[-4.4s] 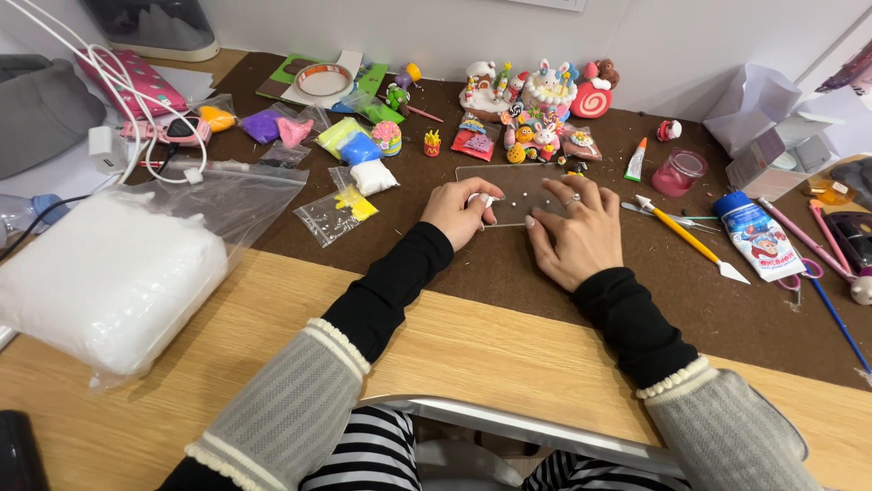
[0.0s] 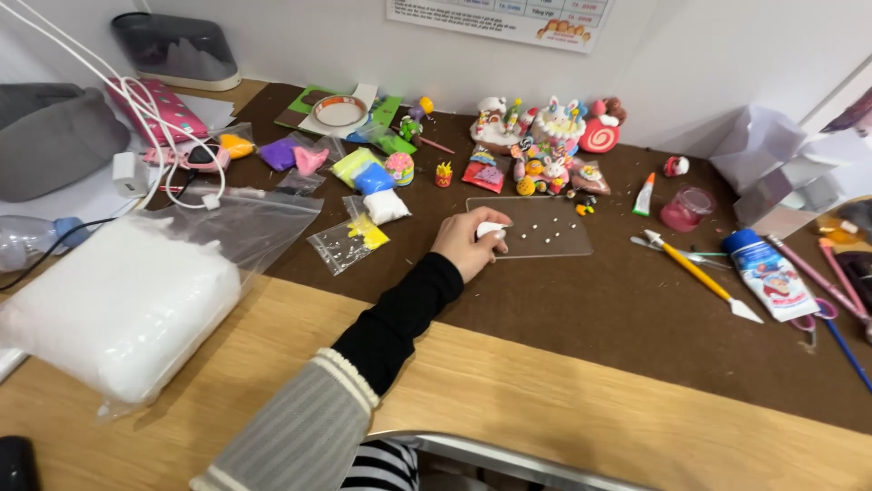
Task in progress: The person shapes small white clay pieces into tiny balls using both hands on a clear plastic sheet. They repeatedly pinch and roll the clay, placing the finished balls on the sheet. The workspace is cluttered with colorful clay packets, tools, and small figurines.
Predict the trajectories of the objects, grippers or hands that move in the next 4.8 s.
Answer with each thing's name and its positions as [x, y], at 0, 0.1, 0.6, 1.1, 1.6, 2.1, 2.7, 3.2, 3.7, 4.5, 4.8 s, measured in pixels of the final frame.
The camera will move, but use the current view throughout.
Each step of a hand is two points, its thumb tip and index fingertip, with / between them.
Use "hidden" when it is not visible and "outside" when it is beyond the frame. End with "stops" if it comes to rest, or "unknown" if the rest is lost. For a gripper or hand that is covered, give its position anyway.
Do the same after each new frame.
white clay lump: [489, 229] [489, 225] [498, 231] [501, 237] [499, 231] [485, 226] [499, 233] [479, 222] [467, 213] stops
left hand: [496, 235]/[507, 227] [497, 226]/[508, 225] [502, 231]/[509, 208] [506, 240]/[518, 207] [502, 236]/[515, 228] [511, 220]/[514, 229] [507, 212]/[514, 230] [506, 215]/[507, 226] [490, 210]/[494, 209] [476, 207]/[485, 198] [471, 198]/[487, 199]
right hand: [787, 135]/[851, 78] [688, 155]/[741, 100] [524, 227]/[517, 221] [523, 239]/[522, 237] [537, 227]/[537, 220] [520, 223]/[521, 214] [524, 221]/[521, 214] [523, 224]/[520, 216] [520, 234]/[518, 228] [510, 264]/[507, 245] [509, 265]/[507, 241]

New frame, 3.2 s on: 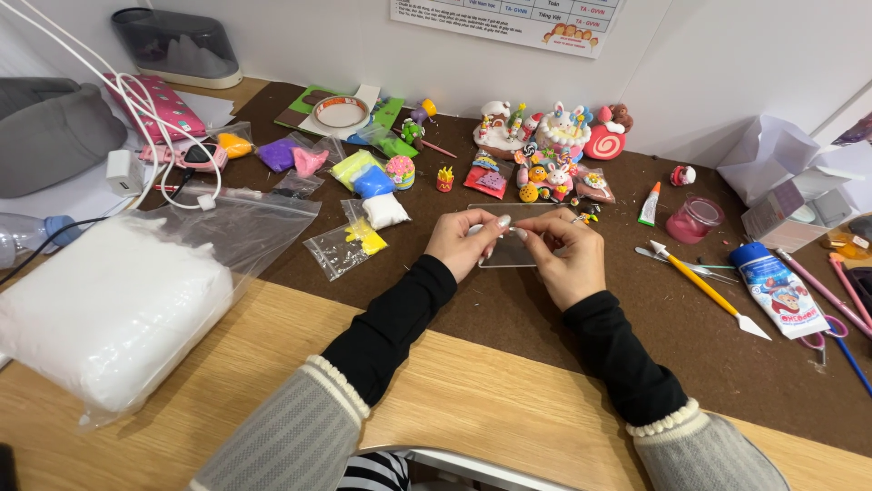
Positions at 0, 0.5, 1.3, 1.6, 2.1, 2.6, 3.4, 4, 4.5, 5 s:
white clay lump: [477, 229] [466, 219] [460, 215] [461, 215] [461, 213] [456, 210] [467, 215] [471, 213] [474, 213] hidden
left hand: [505, 222]/[506, 233] [489, 216]/[494, 216] [475, 213]/[484, 204] [470, 204]/[487, 205] [477, 206]/[481, 204] [468, 203]/[474, 204] [452, 186]/[481, 224] [483, 203]/[491, 219] [487, 213]/[494, 205] [476, 204]/[485, 204]
right hand: [522, 233]/[519, 225] [519, 243]/[516, 236] [508, 273]/[506, 253] [506, 274]/[505, 249] [515, 267]/[509, 246] [514, 270]/[507, 253] [514, 268]/[506, 246] [513, 277]/[498, 253] [517, 272]/[503, 243] [532, 263]/[519, 223]

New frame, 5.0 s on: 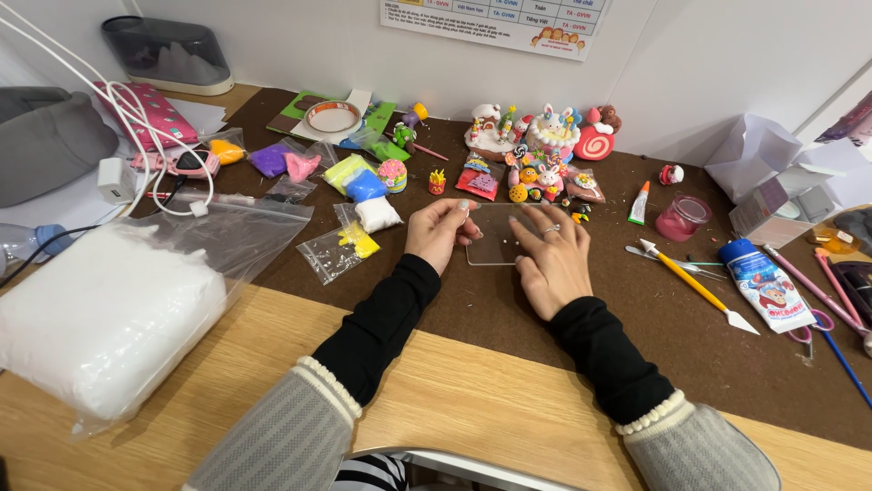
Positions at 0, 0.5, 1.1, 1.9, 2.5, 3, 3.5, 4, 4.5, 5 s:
white clay lump: hidden hidden [489, 241] [485, 235] [481, 229] [480, 237] [488, 238] [491, 241] [496, 243] [467, 219]
clear plastic sheet: [523, 235] [523, 235] [522, 236] [508, 270] stops
small yellow clay burger: [518, 194] [518, 194] [518, 194] [518, 194] [538, 188] [609, 217] stops
left hand: [467, 206]/[476, 206] [485, 215]/[489, 229] [490, 240]/[473, 231] [527, 359]/[526, 335] [483, 225]/[478, 238] [484, 237]/[485, 253] [484, 220]/[495, 244] [493, 228]/[499, 250] [495, 229]/[497, 252] [466, 213]/[479, 223]
right hand: [522, 263]/[509, 224] [548, 226]/[545, 210] [586, 270]/[570, 249] [558, 238]/[528, 218] [539, 198]/[540, 180] [611, 227]/[611, 207] [506, 243]/[500, 233] [503, 247]/[501, 244] [505, 250]/[504, 246] [507, 256]/[504, 250]

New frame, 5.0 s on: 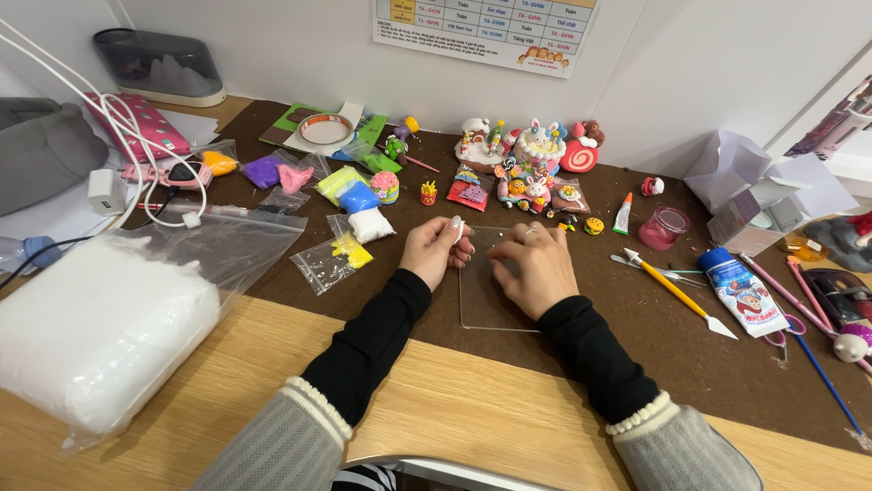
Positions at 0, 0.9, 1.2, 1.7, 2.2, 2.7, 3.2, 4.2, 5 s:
right hand: [497, 265]/[494, 259] [494, 302]/[474, 270] [499, 295]/[481, 257] [511, 287]/[491, 263] [525, 279]/[500, 254] [516, 284]/[486, 264] [511, 281]/[486, 259] [495, 288]/[481, 269] [501, 290]/[478, 265]

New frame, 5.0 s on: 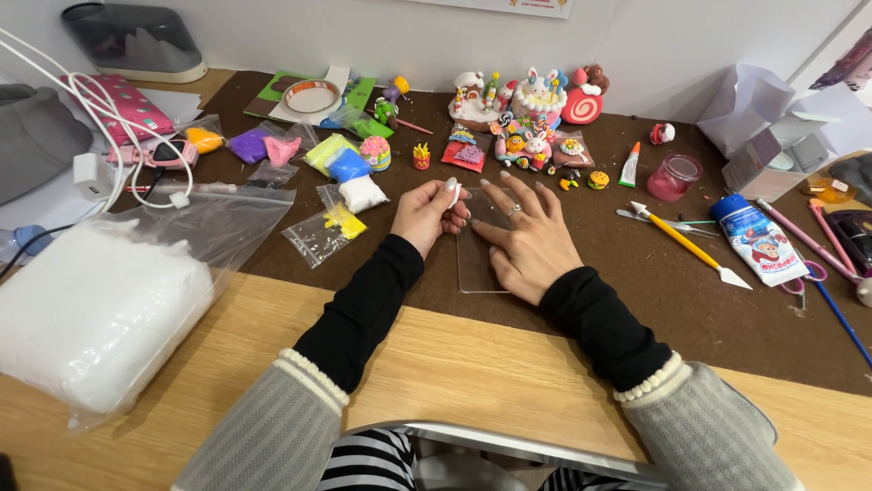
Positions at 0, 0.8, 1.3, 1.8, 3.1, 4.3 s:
white clay lump: [454, 192] [452, 193] [462, 209] [481, 227] [484, 226] [466, 207]
clear plastic sheet: [499, 240] [502, 233] [502, 221] stops
left hand: [455, 184]/[467, 195] [452, 184]/[465, 195] [462, 186]/[477, 210] [486, 213]/[485, 240] [483, 210]/[488, 235] [464, 194]/[477, 215]
right hand: [500, 254]/[475, 230] [508, 294]/[523, 187] [520, 224]/[515, 195] [494, 231]/[492, 229] [505, 225]/[506, 223] [502, 254]/[500, 238]

